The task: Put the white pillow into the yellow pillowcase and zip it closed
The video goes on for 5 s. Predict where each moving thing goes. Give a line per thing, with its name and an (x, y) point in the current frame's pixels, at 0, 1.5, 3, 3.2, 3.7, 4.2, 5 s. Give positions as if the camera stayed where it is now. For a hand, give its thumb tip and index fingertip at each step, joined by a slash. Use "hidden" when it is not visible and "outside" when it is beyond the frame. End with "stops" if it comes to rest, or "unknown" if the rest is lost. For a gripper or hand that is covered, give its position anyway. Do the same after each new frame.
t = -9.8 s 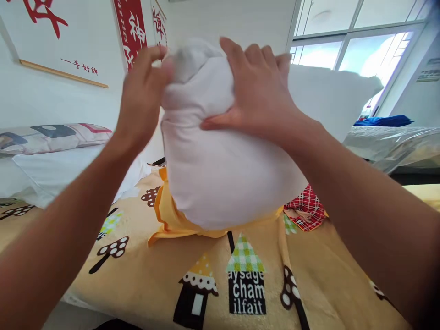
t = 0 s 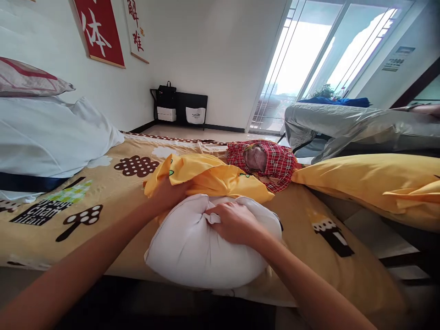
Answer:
white pillow with navy stripe: (210, 240) (237, 229) (254, 213) (257, 209) (262, 200) (269, 207) (269, 185)
yellow bunny pillowcase: hidden hidden (207, 157) (205, 158) (199, 162) (208, 160) (212, 162)
right hand: (213, 219)/(204, 213) (207, 226)/(205, 204) (225, 234)/(202, 224) (217, 234)/(204, 210) (214, 203)/(206, 188) (229, 207)/(222, 193) (235, 213)/(216, 203)

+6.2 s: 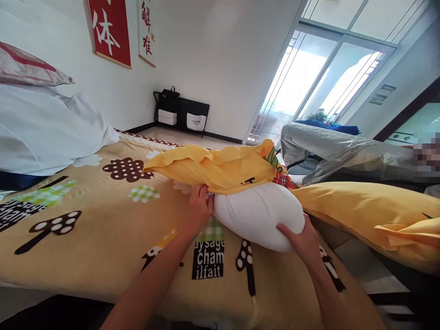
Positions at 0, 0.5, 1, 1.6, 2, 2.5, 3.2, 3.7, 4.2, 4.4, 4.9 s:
white pillow with navy stripe: (260, 215) (251, 222) (197, 214) (184, 230) (195, 243) (195, 228) (204, 229) (226, 226) (235, 228) (233, 231) (231, 228)
yellow bunny pillowcase: (217, 167) (215, 141) (187, 154) (184, 165) (185, 174) (184, 167) (200, 169) (232, 166) (244, 171) (247, 173) (249, 175)
left hand: (210, 194)/(209, 188) (178, 172)/(172, 181) (151, 188)/(151, 189) (155, 184)/(151, 184) (172, 199)/(167, 213) (141, 205)/(146, 192) (167, 188)/(165, 195) (181, 188)/(187, 173) (206, 179)/(209, 172) (202, 179)/(205, 181) (219, 177)/(225, 180)
right hand: (277, 221)/(294, 210) (256, 238)/(297, 188) (204, 213)/(199, 187) (191, 223)/(181, 206) (186, 225)/(182, 223) (199, 211)/(195, 191) (203, 242)/(210, 204) (244, 239)/(257, 212) (248, 246)/(263, 220) (243, 245)/(260, 219) (235, 237)/(250, 215)

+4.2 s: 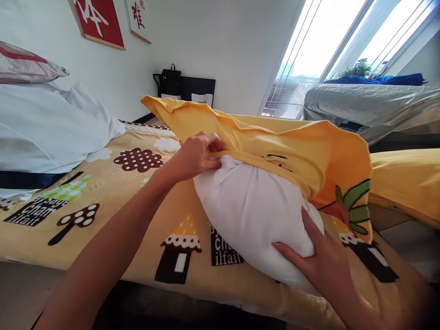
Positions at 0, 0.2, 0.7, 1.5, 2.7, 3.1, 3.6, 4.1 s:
white pillow with navy stripe: (258, 215) (256, 220) (253, 217) (246, 247) (179, 234) (156, 257) (149, 262) (153, 261)
yellow bunny pillowcase: (268, 147) (272, 150) (279, 151) (222, 175) (163, 170) (169, 171) (153, 163) (161, 167)
left hand: (218, 162)/(220, 153) (213, 162)/(217, 164) (235, 158)/(243, 161) (202, 211)/(200, 225) (162, 229)/(191, 205) (162, 161)/(149, 171) (136, 208)/(152, 202) (155, 196)/(171, 192)
right hand: (276, 237)/(294, 205) (270, 236)/(290, 206) (259, 227)/(275, 200) (270, 262)/(298, 232) (107, 325)/(91, 317) outside outside/(152, 273) outside/(155, 284)

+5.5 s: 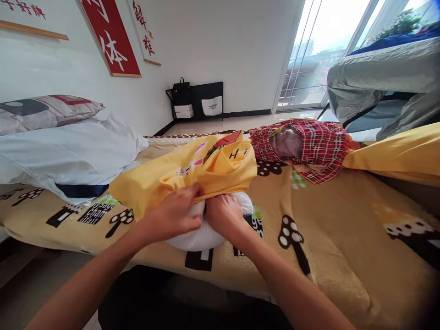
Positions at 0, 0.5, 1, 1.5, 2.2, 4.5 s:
white pillow with navy stripe: (206, 225) (205, 228) (199, 183) (153, 173) (170, 164) (169, 184)
yellow bunny pillowcase: (189, 174) (183, 175) (165, 142) (121, 206) (128, 195) (117, 217)
left hand: (198, 212)/(202, 200) (182, 220)/(190, 212) (167, 186)/(161, 183) (148, 204)/(144, 201) (165, 197)/(160, 205) (158, 200)/(156, 212)
right hand: (211, 205)/(211, 209) (209, 269)/(196, 254) (177, 219)/(164, 200) (162, 211)/(133, 189) (162, 178)/(145, 158) (152, 194)/(138, 185)

